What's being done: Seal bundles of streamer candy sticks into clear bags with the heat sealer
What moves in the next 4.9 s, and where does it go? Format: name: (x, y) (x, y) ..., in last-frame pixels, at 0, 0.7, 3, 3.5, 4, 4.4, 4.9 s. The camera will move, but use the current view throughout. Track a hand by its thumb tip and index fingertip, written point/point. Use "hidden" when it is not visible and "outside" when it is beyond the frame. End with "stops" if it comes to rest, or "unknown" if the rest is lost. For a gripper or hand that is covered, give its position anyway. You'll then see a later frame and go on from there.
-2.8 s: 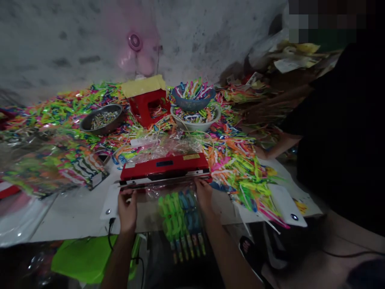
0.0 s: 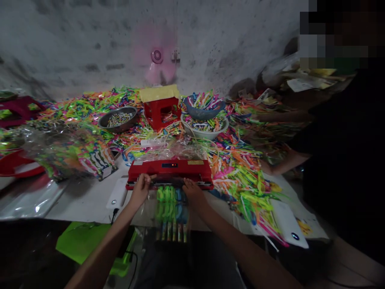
clear bag of green and blue candy sticks: (171, 210) (171, 211) hidden hidden (67, 201) stops
clear bag of white, pink and orange candy sticks: (98, 160) (98, 160) (98, 160) (107, 161) (120, 163) (168, 225) (165, 262)
left hand: (151, 178)/(149, 181) (151, 164)/(150, 165) unknown
right hand: (187, 190)/(183, 188) (188, 188)/(182, 185) (105, 165)/(91, 160) unknown

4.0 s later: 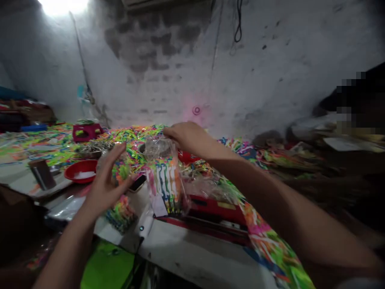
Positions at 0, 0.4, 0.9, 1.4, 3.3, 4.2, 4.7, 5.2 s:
clear bag of white, pink and orange candy sticks: (165, 186) (211, 270) outside outside (204, 282) (202, 287) (204, 279) (206, 271)
right hand: (170, 137)/(166, 138) (238, 210)/(243, 213) outside outside/(251, 260) (230, 233)/(229, 238) unknown

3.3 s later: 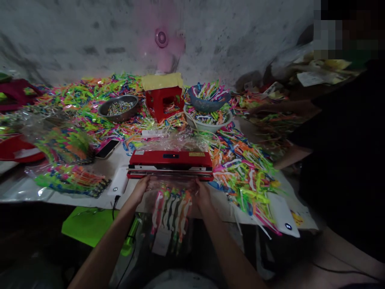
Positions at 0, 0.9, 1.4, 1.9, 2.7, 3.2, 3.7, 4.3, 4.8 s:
clear bag of white, pink and orange candy sticks: (171, 215) (171, 217) (172, 213) (173, 208) (175, 207) (176, 207) (174, 204) stops
left hand: (152, 175)/(156, 178) (148, 179)/(146, 181) unknown

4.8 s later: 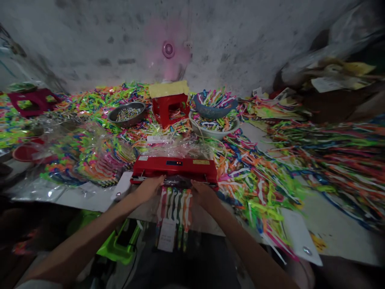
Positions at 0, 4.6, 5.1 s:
clear bag of white, pink and orange candy sticks: (175, 213) (74, 201) (58, 209)
left hand: (159, 184)/(166, 178) (63, 212)/(59, 211) unknown

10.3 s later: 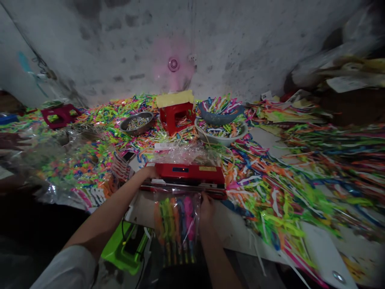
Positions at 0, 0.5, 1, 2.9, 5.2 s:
clear bag of multicolored candy sticks: hidden (177, 225) (177, 221) (173, 217) (173, 217)

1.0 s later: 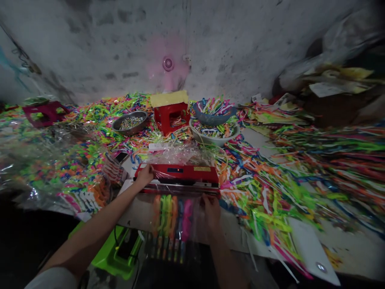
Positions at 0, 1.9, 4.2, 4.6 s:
clear bag of multicolored candy sticks: (172, 223) (168, 219) (168, 220) (161, 241)
left hand: (153, 173)/(152, 171) (156, 182)/(158, 184) (152, 237)/(158, 240) (151, 241)/(157, 240)
right hand: (206, 194)/(207, 198) (191, 183)/(187, 181) (188, 168)/(186, 166) (190, 185)/(191, 185)

